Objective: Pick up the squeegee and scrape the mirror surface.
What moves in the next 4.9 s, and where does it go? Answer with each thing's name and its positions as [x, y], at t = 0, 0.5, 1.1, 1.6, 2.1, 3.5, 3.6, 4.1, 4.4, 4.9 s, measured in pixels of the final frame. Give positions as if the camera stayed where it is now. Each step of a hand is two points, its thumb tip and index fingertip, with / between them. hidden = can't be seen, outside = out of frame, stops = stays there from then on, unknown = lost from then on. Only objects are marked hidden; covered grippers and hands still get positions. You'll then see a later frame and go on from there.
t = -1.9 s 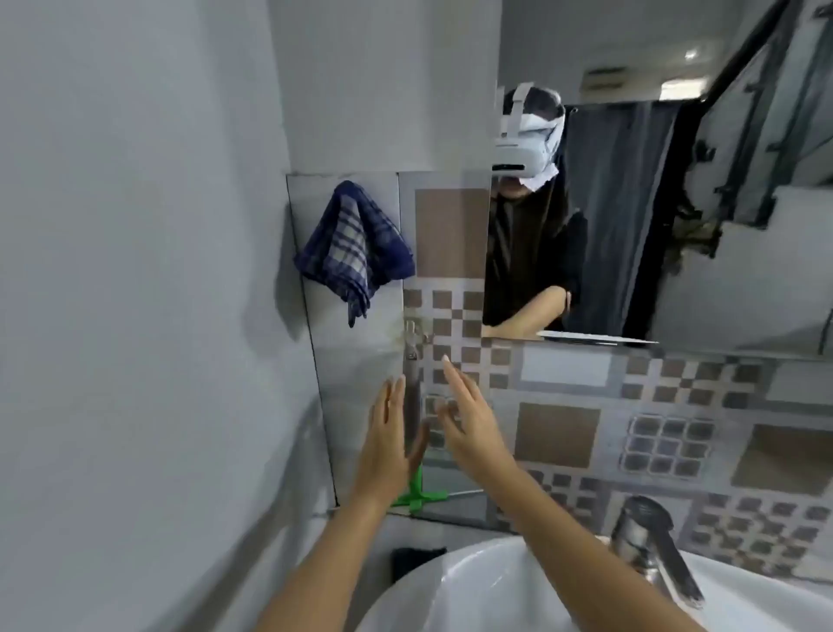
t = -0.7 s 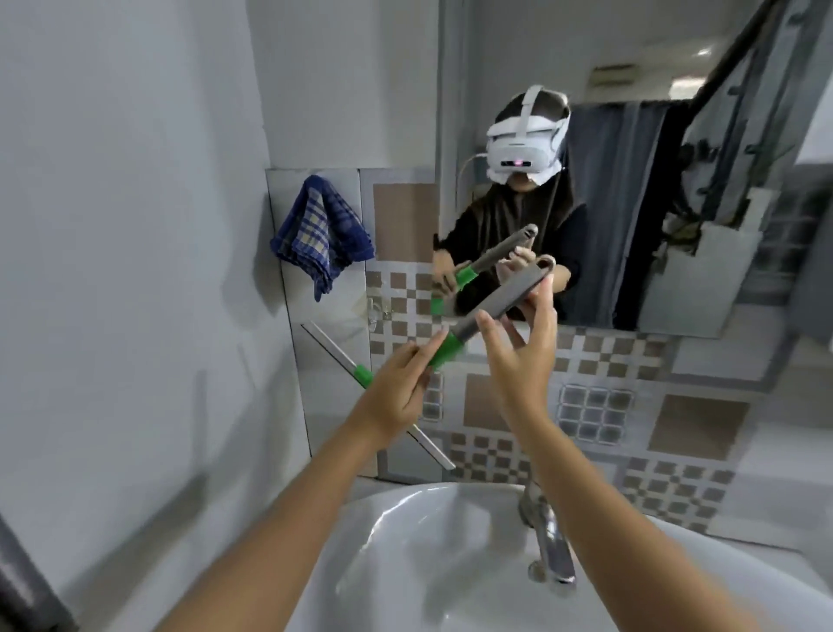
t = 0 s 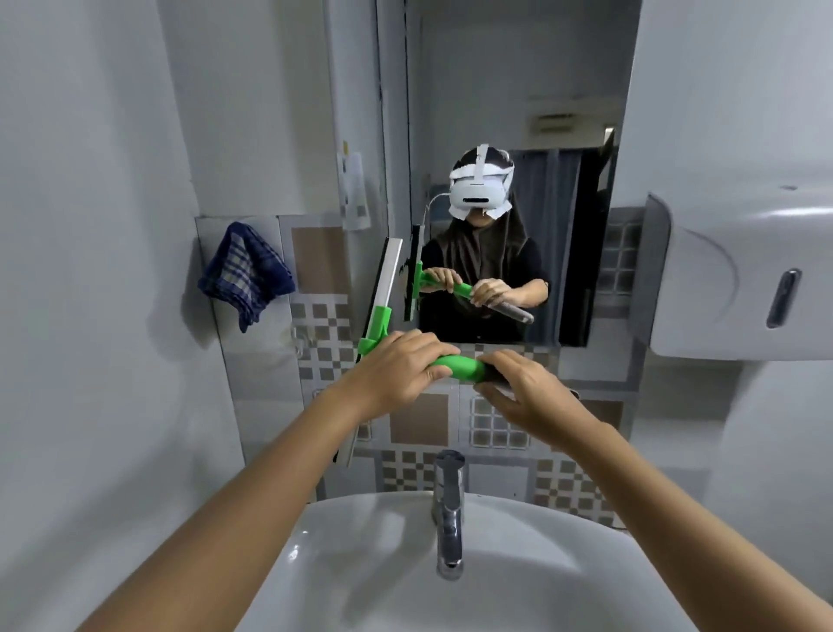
green and gray squeegee: [442, 365] [419, 177] [380, 6] outside outside [512, 85] [496, 97] [397, 142] [385, 158] [413, 162]
left hand: [451, 367]/[458, 349] [400, 196]/[397, 156] [397, 194]/[356, 153] [396, 197]/[356, 152] [398, 196]/[357, 154] [398, 201]/[356, 161] [401, 200]/[357, 154] [388, 218]/[360, 171] [396, 250]/[366, 204] [401, 268]/[366, 235]
right hand: [475, 387]/[475, 368] [452, 207]/[446, 170] [415, 25]/outside [429, 21]/outside [513, 13]/outside [508, 112]/[524, 114] [490, 126]/[506, 132] [401, 173]/[434, 157] [397, 190]/[424, 166] [440, 192]/[449, 155]

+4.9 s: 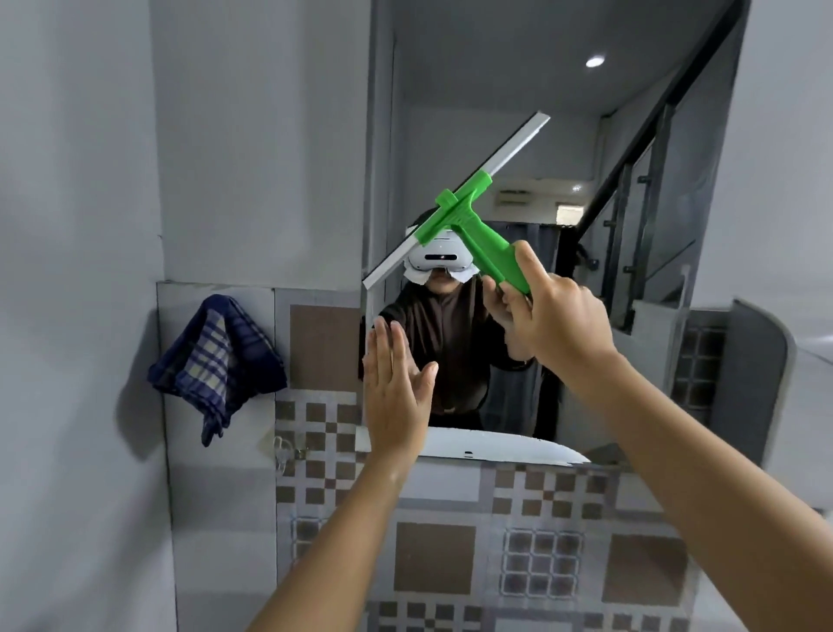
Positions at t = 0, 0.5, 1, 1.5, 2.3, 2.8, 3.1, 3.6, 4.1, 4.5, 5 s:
green and gray squeegee: [489, 246] [588, 266] [620, 316] [595, 360] [463, 398] [547, 431] [575, 459] [554, 484] [502, 490] [470, 498] [503, 529]
left hand: [433, 365]/[393, 322] [438, 363]/[391, 321] [421, 315]/[392, 272] [424, 224]/[408, 172] [421, 291]/[398, 231] [425, 313]/[395, 255] [426, 315]/[397, 258] [420, 327]/[396, 269] [416, 336]/[397, 277] [414, 360]/[397, 305] [420, 393]/[396, 339]
right hand: [507, 282]/[520, 237] [619, 306]/[621, 267] [631, 368]/[646, 324] [575, 398]/[599, 373] [470, 442]/[492, 398] [563, 484]/[578, 441] [577, 513]/[599, 475] [535, 507]/[538, 514] [478, 515]/[481, 520] [460, 542]/[484, 511] [502, 572]/[520, 536]

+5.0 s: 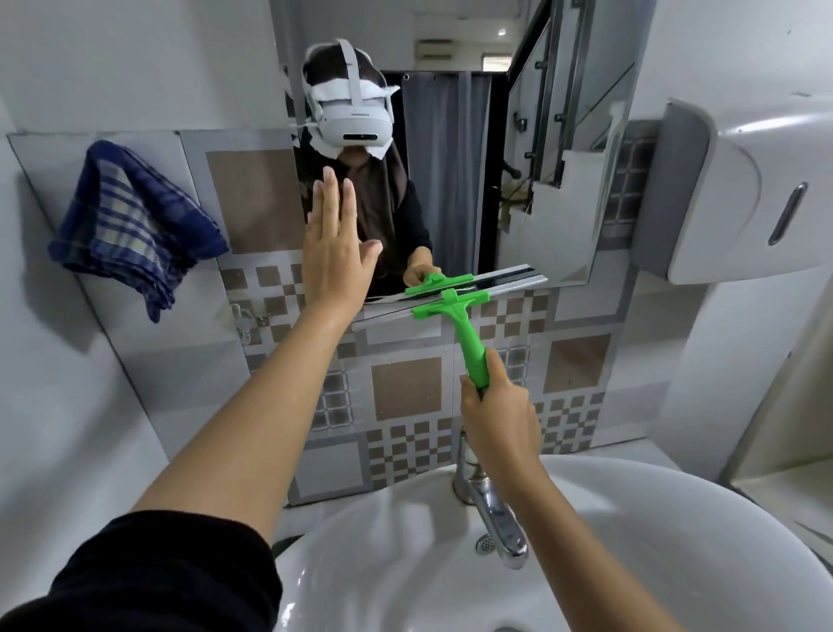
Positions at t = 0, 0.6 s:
green and gray squeegee: [469, 343] [431, 301]
left hand: [376, 240]/[341, 183] [409, 295]/[413, 264]
right hand: [471, 373]/[483, 346] [450, 329]/[440, 281]

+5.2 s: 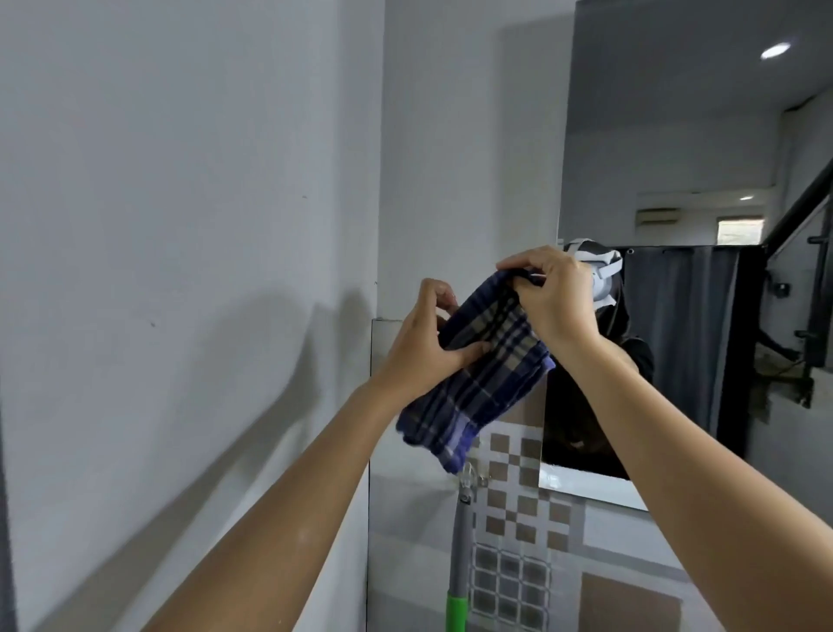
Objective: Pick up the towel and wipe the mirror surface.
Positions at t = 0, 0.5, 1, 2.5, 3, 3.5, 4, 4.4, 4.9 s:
blue plaid towel: [479, 367] [587, 480] [687, 525] [725, 180] [717, 184] [731, 97] [696, 44] outside [799, 126]
left hand: [493, 342]/[458, 304] [610, 448]/[630, 411] [734, 487]/[758, 437] [712, 139]/[696, 92] [709, 144]/[699, 92] [642, 194]/[627, 145] [640, 205]/[622, 155] [629, 187]/[617, 140] [613, 89]/[603, 41]
right hand: [519, 276]/[497, 264] [619, 387]/[604, 366] [761, 494]/[744, 449] [802, 94]/[826, 73] [763, 156]/[782, 115] [679, 78]/[716, 21] [633, 68]/[639, 10] outside [732, 103]/[786, 44]

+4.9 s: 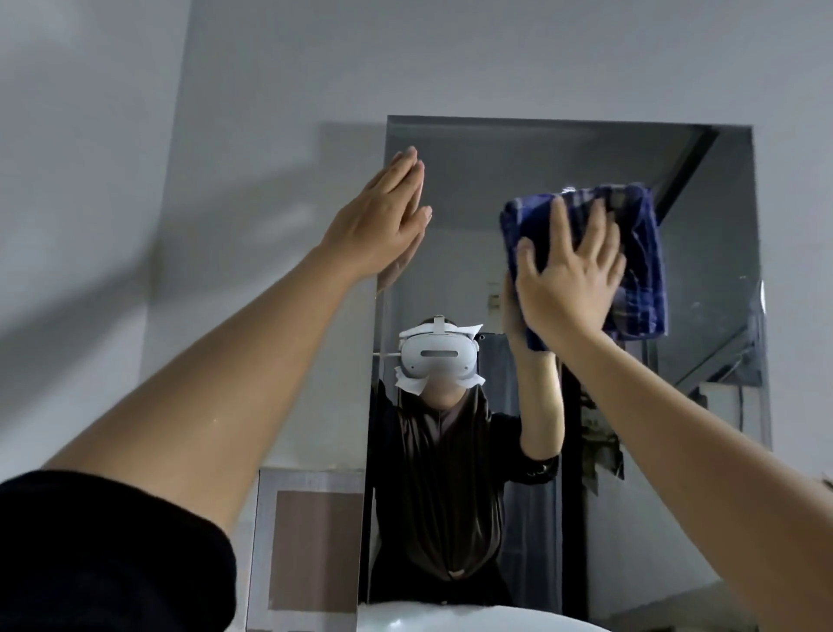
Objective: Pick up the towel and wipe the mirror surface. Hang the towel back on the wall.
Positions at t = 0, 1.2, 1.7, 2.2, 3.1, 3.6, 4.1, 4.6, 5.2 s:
blue plaid towel: [584, 266] [561, 471] [620, 512] outside outside outside outside outside outside
left hand: [427, 205]/[416, 157] [458, 318]/[449, 258] [451, 420]/[434, 361] [456, 485]/[433, 420] [529, 631]/[508, 559] outside outside outside outside
right hand: [530, 238]/[566, 193] [486, 433]/[532, 398] [570, 551]/[565, 484] outside/[625, 604] outside outside outside outside outside

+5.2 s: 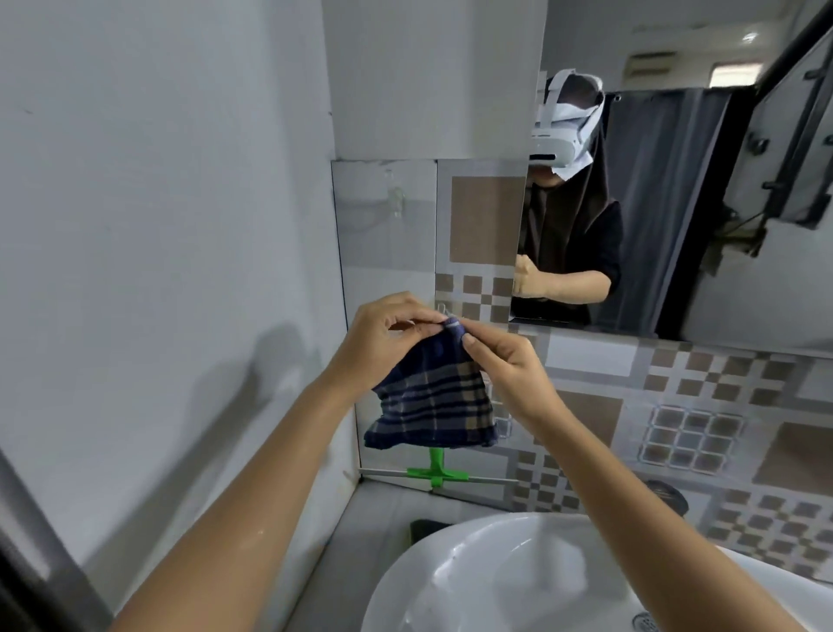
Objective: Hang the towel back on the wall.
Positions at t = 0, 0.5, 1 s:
blue plaid towel: [432, 391] [401, 374] [393, 211]
left hand: [436, 327]/[450, 314] [390, 296]/[396, 289] [367, 142]/[372, 139]
right hand: [462, 339]/[444, 315] [407, 329]/[418, 320] [402, 146]/[405, 140]

